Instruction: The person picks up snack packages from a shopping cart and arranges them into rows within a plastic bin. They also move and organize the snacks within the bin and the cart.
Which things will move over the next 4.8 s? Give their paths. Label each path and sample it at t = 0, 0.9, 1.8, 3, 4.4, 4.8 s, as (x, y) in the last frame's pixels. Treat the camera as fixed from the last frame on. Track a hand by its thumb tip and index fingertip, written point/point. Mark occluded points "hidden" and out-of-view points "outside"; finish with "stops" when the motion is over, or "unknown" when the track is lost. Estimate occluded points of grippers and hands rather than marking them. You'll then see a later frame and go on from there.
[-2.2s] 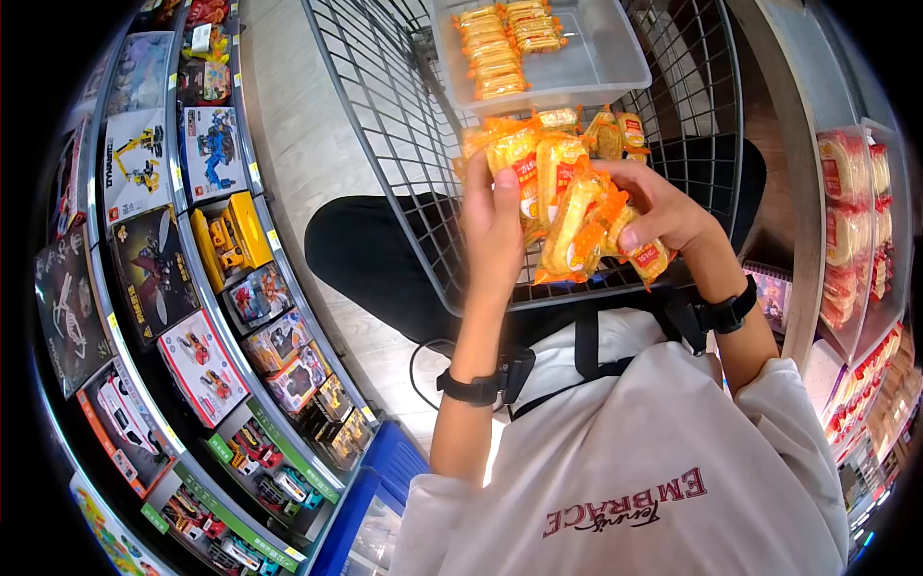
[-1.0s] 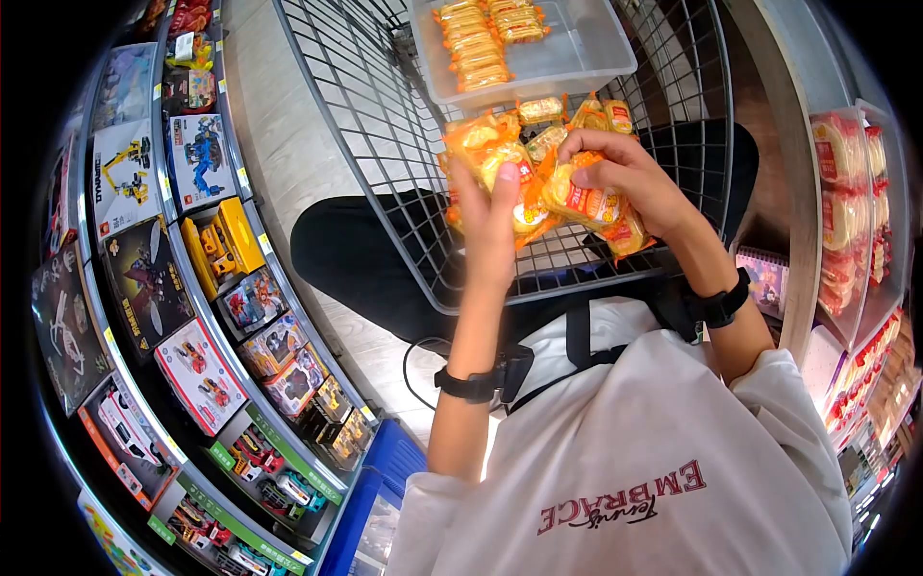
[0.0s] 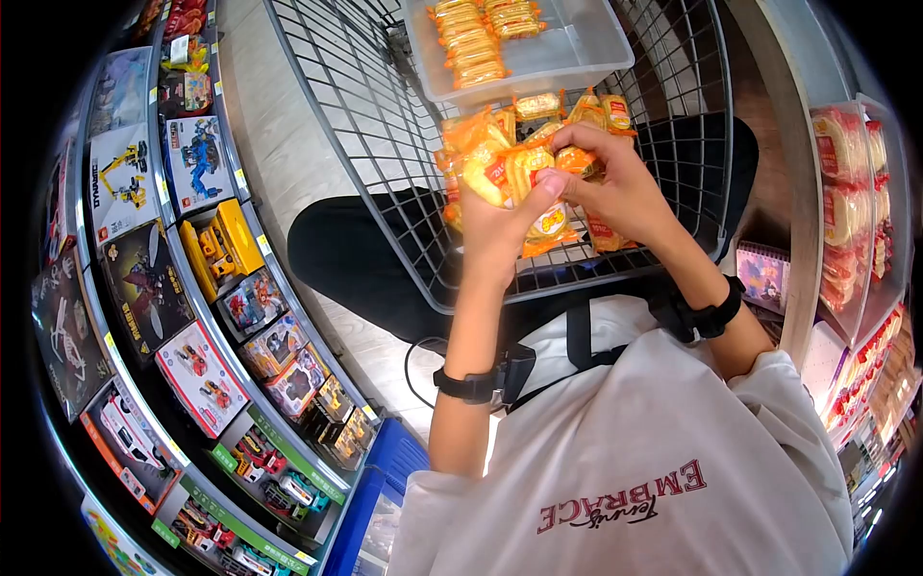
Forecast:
small bunch of orange snack packets: (483, 161) (455, 156) (465, 162) hidden (467, 141) (465, 132)
stack of orange snack packets: (534, 184) (534, 164) (538, 174) (507, 175) (528, 185) (551, 175)
left hand: (559, 176)/(518, 139) (480, 151)/(485, 127) (474, 150)/(479, 122) (431, 155)/(501, 119) (453, 158)/(481, 133) (468, 161)/(450, 125)
right hand: (546, 172)/(552, 149) (588, 214)/(574, 204) (561, 181)/(556, 114) (513, 193)/(524, 148) (549, 200)/(512, 120) (612, 184)/(535, 134)

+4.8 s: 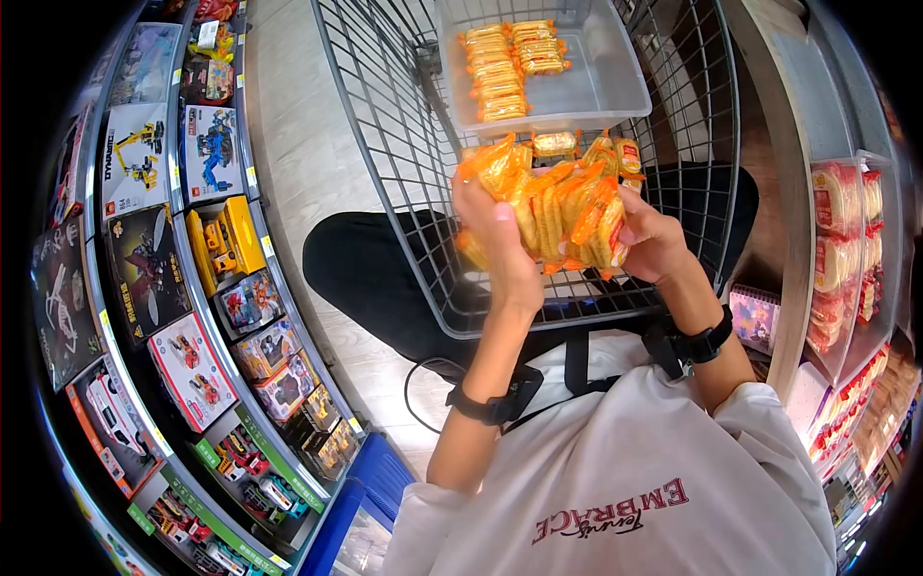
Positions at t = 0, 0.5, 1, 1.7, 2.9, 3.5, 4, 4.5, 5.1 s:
small bunch of orange snack packets: (498, 170) (492, 173) (492, 170) (463, 183) (471, 178) stops
stack of orange snack packets: (571, 219) (566, 220) (559, 220) (539, 79) (548, 95) (551, 102) (542, 98) (552, 105) (543, 96)
left hand: (499, 198)/(482, 159) (514, 187)/(480, 161) (521, 180)/(478, 164) (421, 169)/(467, 145) (440, 172)/(474, 149) (443, 167)/(472, 153) (444, 162)/(471, 147) (446, 165)/(468, 146) unknown
right hand: (626, 232)/(559, 178) (619, 230)/(550, 163) (571, 252)/(541, 157) (557, 102)/(522, 53) (544, 70)/(563, 79) (547, 73)/(568, 76) (536, 92)/(576, 91) (568, 109)/(577, 92) (543, 116)/(563, 89)

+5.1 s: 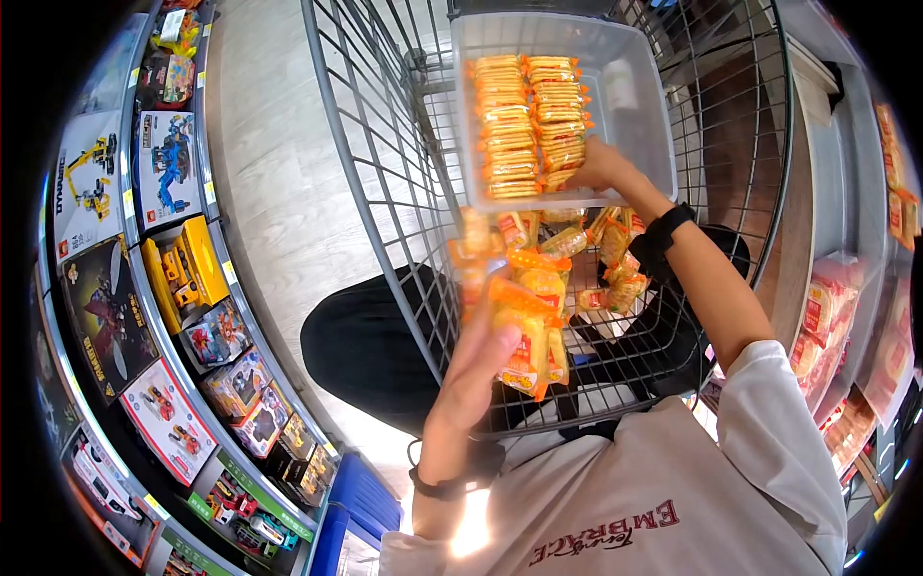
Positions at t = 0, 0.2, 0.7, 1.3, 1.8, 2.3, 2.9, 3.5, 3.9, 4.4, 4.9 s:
small bunch of orange snack packets: (531, 328) (530, 328) (532, 327) (533, 328) (525, 325) (526, 325) (526, 324) (528, 322) (514, 295) (517, 268) (499, 270)
right hand: (561, 183)/(580, 147) (565, 166)/(587, 129) (571, 136)/(580, 140) (566, 140)/(581, 148) (567, 167)/(580, 162) (570, 174)/(581, 154) (575, 164)/(579, 161) (566, 149)/(589, 155) (547, 310)/(543, 280) (568, 268)/(539, 239) (552, 311)/(533, 255)

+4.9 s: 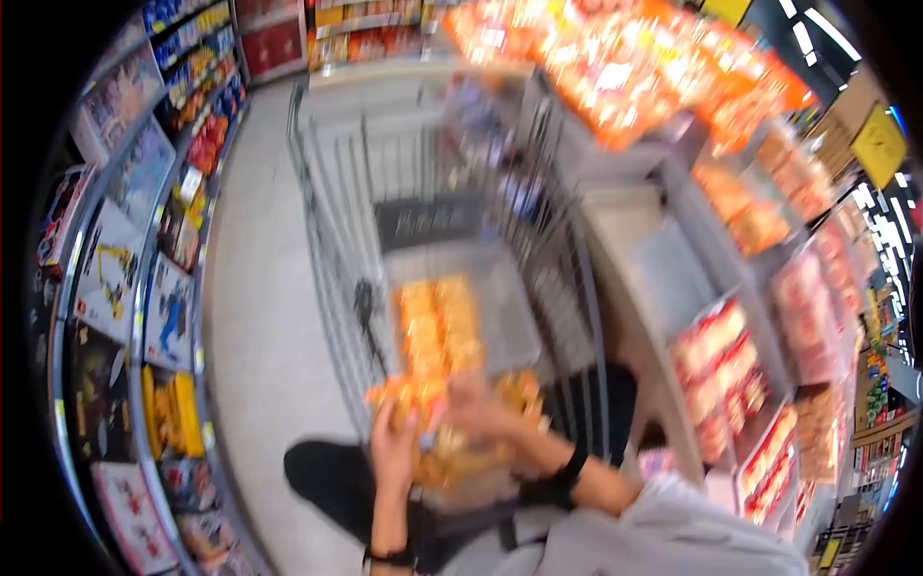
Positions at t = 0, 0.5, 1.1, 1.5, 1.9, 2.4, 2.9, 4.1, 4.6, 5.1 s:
small bunch of orange snack packets: (407, 399) (409, 408) (426, 296) hidden hidden hidden hidden hidden hidden (441, 305)
orange snack packet: hidden (457, 379) (472, 356) (480, 353) (478, 349) (478, 347) (473, 347) (474, 354) (472, 357) (464, 360)
left hand: (412, 410)/(401, 393) (427, 415)/(421, 398) (429, 331)/(440, 328) (452, 361)/(456, 356) (454, 367)/(458, 354) (449, 355)/(454, 348) (449, 361)/(451, 343) (452, 349)/(458, 345) (452, 347)/(456, 344) (440, 334)/(451, 325)
right hand: (438, 415)/(424, 388) (464, 387)/(461, 367) (484, 360)/(481, 345) (488, 358)/(485, 351) (489, 355)/(486, 353) (488, 357)/(492, 351) (477, 356)/(479, 350) (480, 355)/(475, 352) (478, 361)/(486, 344) (477, 360)/(476, 349)

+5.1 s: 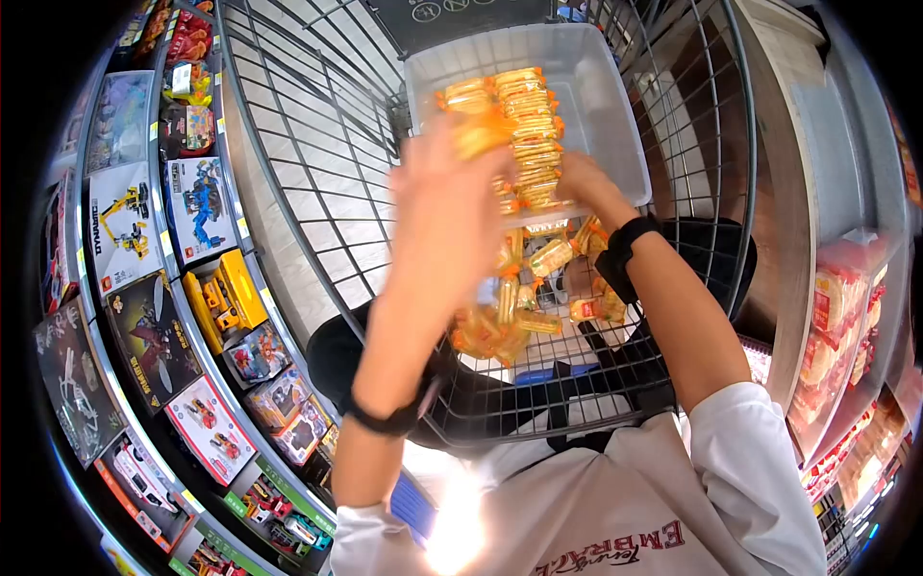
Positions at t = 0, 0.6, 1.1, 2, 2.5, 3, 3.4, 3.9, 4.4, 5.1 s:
small bunch of orange snack packets: (480, 134) (409, 155) hidden hidden (388, 137) (338, 161) (337, 157) (344, 153) (348, 154) (351, 152)
left hand: (483, 188)/(503, 171) (387, 195)/(421, 179) (511, 170)/(518, 110) (486, 161)/(499, 137) (396, 180)/(437, 143) (362, 193)/(398, 164) (349, 191)/(381, 164) (359, 194)/(384, 167) (355, 188)/(384, 166) (366, 200)/(387, 173)
right hand: (557, 186)/(557, 169) (548, 197)/(555, 173) (544, 177)/(574, 119) (549, 161)/(526, 116) (544, 153)/(532, 146) (530, 139)/(528, 133) (511, 182)/(510, 171) (515, 170)/(506, 167) (511, 161)/(498, 144) (512, 171)/(501, 153)

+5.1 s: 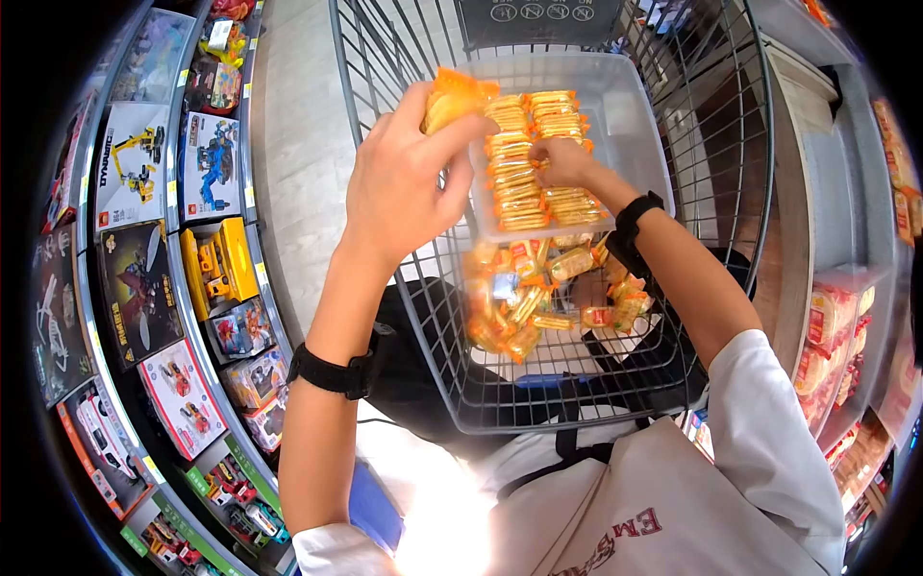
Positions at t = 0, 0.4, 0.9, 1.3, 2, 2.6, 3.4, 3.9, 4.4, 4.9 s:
small bunch of orange snack packets: (456, 101) (457, 102) (455, 102) (457, 100) (457, 102) (520, 126) (601, 173) (649, 187) (703, 373) (699, 373)
left hand: (454, 150)/(487, 128) (450, 148)/(489, 125) (456, 148)/(491, 124) (447, 143)/(493, 122) (453, 150)/(487, 127) (535, 156)/(503, 95) (496, 260)/(506, 238) (553, 184)/(582, 169) (565, 182)/(603, 160) (586, 187)/(608, 176)
right hand: (546, 176)/(538, 159) (576, 145)/(572, 130) (562, 161)/(587, 150) (554, 181)/(577, 165) (563, 182)/(581, 163) (584, 139)/(573, 124) (588, 159)/(588, 168) (644, 187)/(630, 174) (689, 368)/(707, 341) (699, 361)/(700, 345)

